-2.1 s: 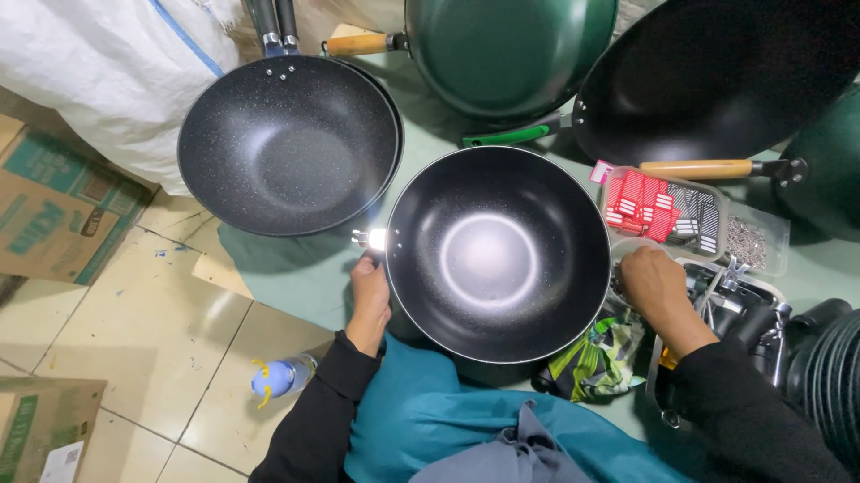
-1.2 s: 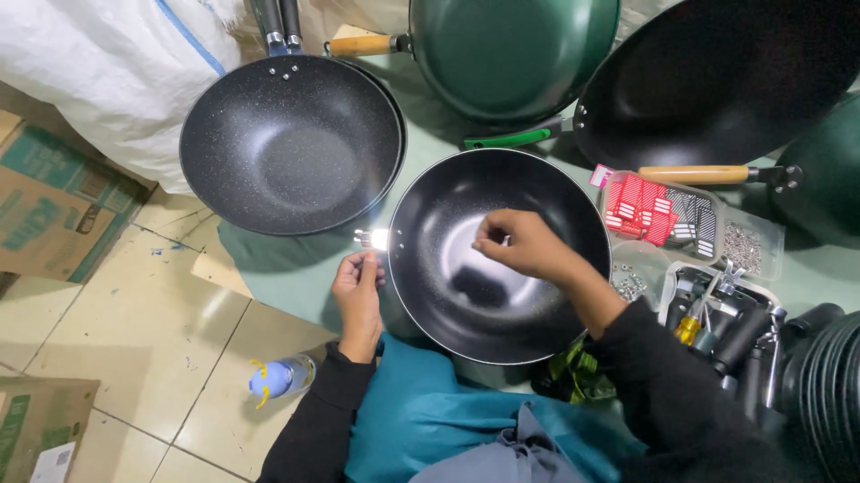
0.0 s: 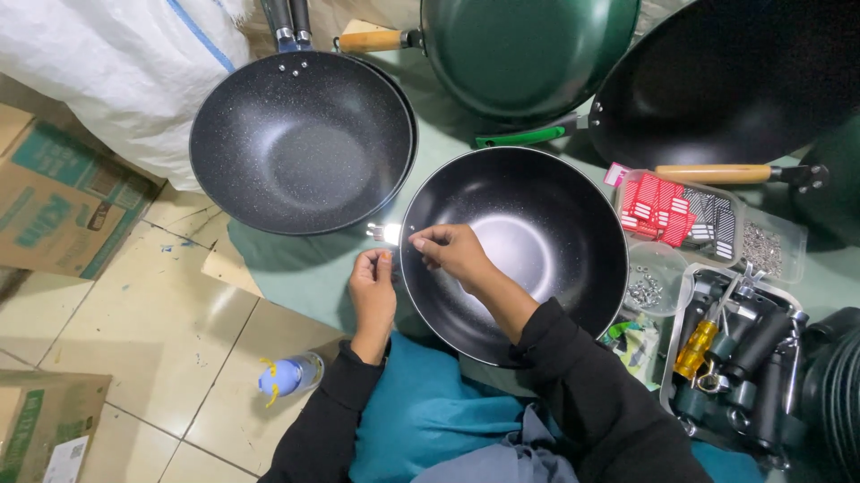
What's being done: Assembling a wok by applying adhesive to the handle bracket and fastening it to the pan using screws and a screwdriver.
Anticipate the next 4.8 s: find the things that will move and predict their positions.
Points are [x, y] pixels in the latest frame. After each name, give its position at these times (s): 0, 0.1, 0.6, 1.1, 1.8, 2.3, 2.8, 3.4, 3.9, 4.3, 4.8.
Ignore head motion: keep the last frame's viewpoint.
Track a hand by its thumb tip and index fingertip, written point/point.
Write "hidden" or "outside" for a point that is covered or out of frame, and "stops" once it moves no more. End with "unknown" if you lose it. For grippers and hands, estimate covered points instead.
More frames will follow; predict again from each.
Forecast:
left hand: [384, 254]/[389, 256] [389, 254]/[392, 256] [395, 255]/[400, 253] [397, 257]/[399, 250] [399, 254]/[399, 250] stops
right hand: [415, 243]/[413, 243] [415, 246]/[412, 244] [413, 255]/[414, 250] [415, 251]/[416, 247] [420, 261]/[414, 253] [401, 296]/[413, 249] stops

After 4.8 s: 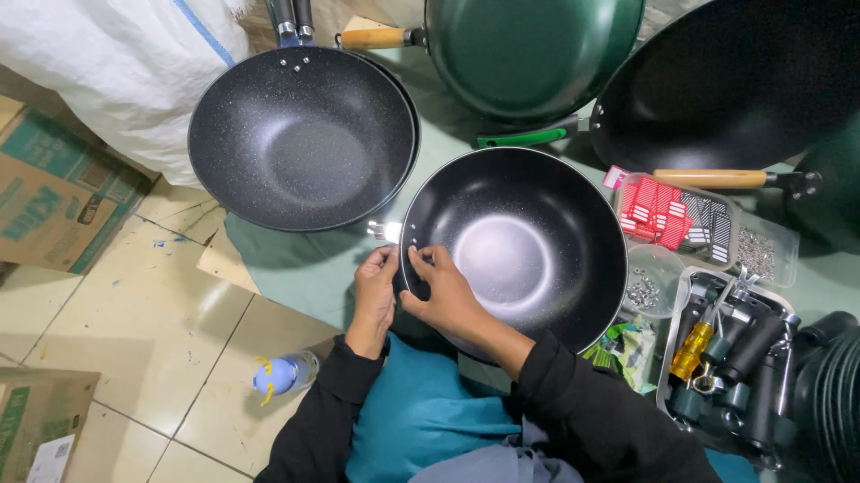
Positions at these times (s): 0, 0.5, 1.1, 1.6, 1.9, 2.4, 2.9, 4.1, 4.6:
green wok with black interior and bare metal bracket: [512, 256] [512, 256] [511, 255] [514, 240] [555, 235] [621, 250] [558, 258] [548, 262] [548, 263]
left hand: [401, 248]/[402, 252] [396, 249]/[396, 252] [403, 250]/[404, 257] [443, 212]/[442, 221] [613, 167]/[609, 159] [759, 200]/[748, 197] [668, 262]/[670, 250] [655, 261]/[658, 243] [655, 259]/[656, 247]
right hand: [402, 295]/[411, 247] [402, 294]/[411, 246] [423, 312]/[413, 248] [448, 302]/[444, 217] [548, 266]/[576, 202] [745, 243]/[741, 211] [668, 293]/[666, 262] [654, 292]/[654, 258] [654, 294]/[654, 260]

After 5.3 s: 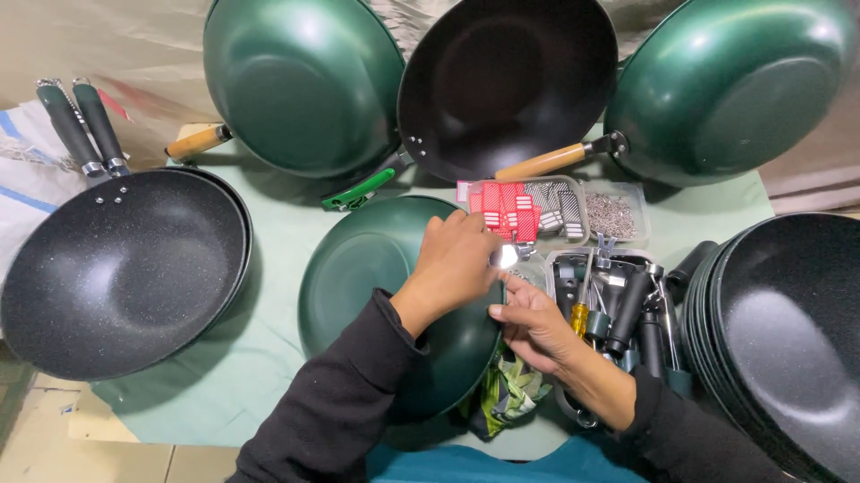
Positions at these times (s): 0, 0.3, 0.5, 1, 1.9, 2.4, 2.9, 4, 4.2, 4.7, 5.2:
green wok with black interior and bare metal bracket: [400, 307] [400, 308] [399, 308] [399, 309] [399, 309] [383, 304] [304, 317] [375, 320] stops
left hand: [497, 269]/[489, 261] [495, 268]/[489, 263] [492, 269]/[487, 265] [493, 270]/[486, 265] [493, 270]/[486, 263] [464, 258]/[456, 256] [273, 268]/[275, 275] [268, 350]/[269, 348] stops
right hand: [486, 311]/[480, 274] [485, 312]/[479, 275] [485, 310]/[479, 275] [484, 311]/[478, 275] [483, 310]/[479, 276] [459, 306]/[453, 265] [313, 357]/[304, 289] [286, 406]/[267, 349] [286, 406]/[273, 345] [270, 417]/[279, 342] [265, 415]/[273, 345]

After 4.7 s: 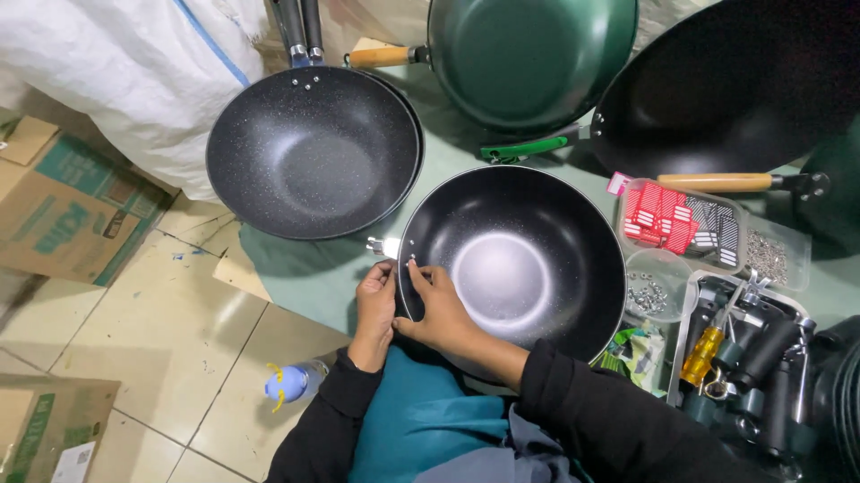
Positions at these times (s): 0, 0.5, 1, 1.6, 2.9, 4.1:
yellow-handled screwdriver: [711, 337] [711, 337] [711, 337] [711, 337] [705, 311] [460, 249]
left hand: [398, 263]/[399, 269] [397, 262]/[396, 267] [375, 275]/[374, 271] [647, 294]/[648, 292] [698, 324]/[684, 298] [394, 253]/[394, 266]
right hand: [396, 323]/[415, 261] [397, 319]/[413, 262] [470, 282]/[467, 253] [716, 304]/[711, 298] [708, 283]/[716, 277] [456, 251]/[453, 250]

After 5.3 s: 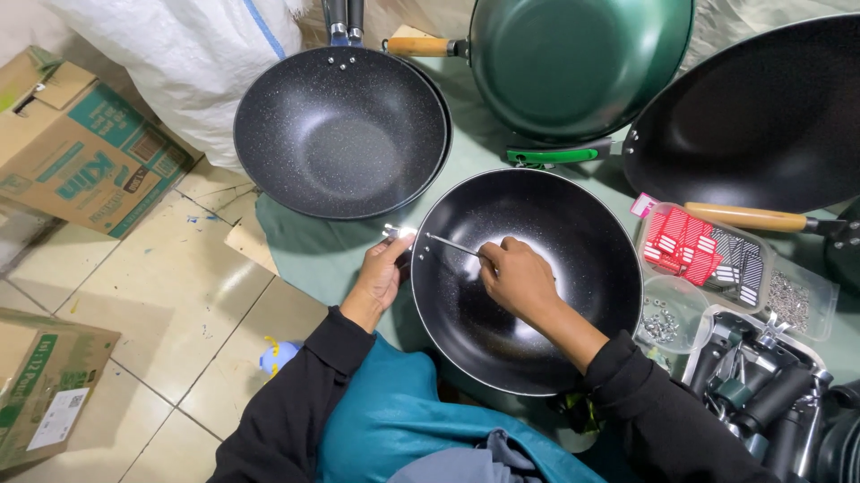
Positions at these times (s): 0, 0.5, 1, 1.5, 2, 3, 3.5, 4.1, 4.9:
right hand: [486, 262]/[484, 260] [488, 264]/[488, 263] [496, 268]/[495, 256] [498, 264]/[504, 252] [499, 268]/[502, 254] stops

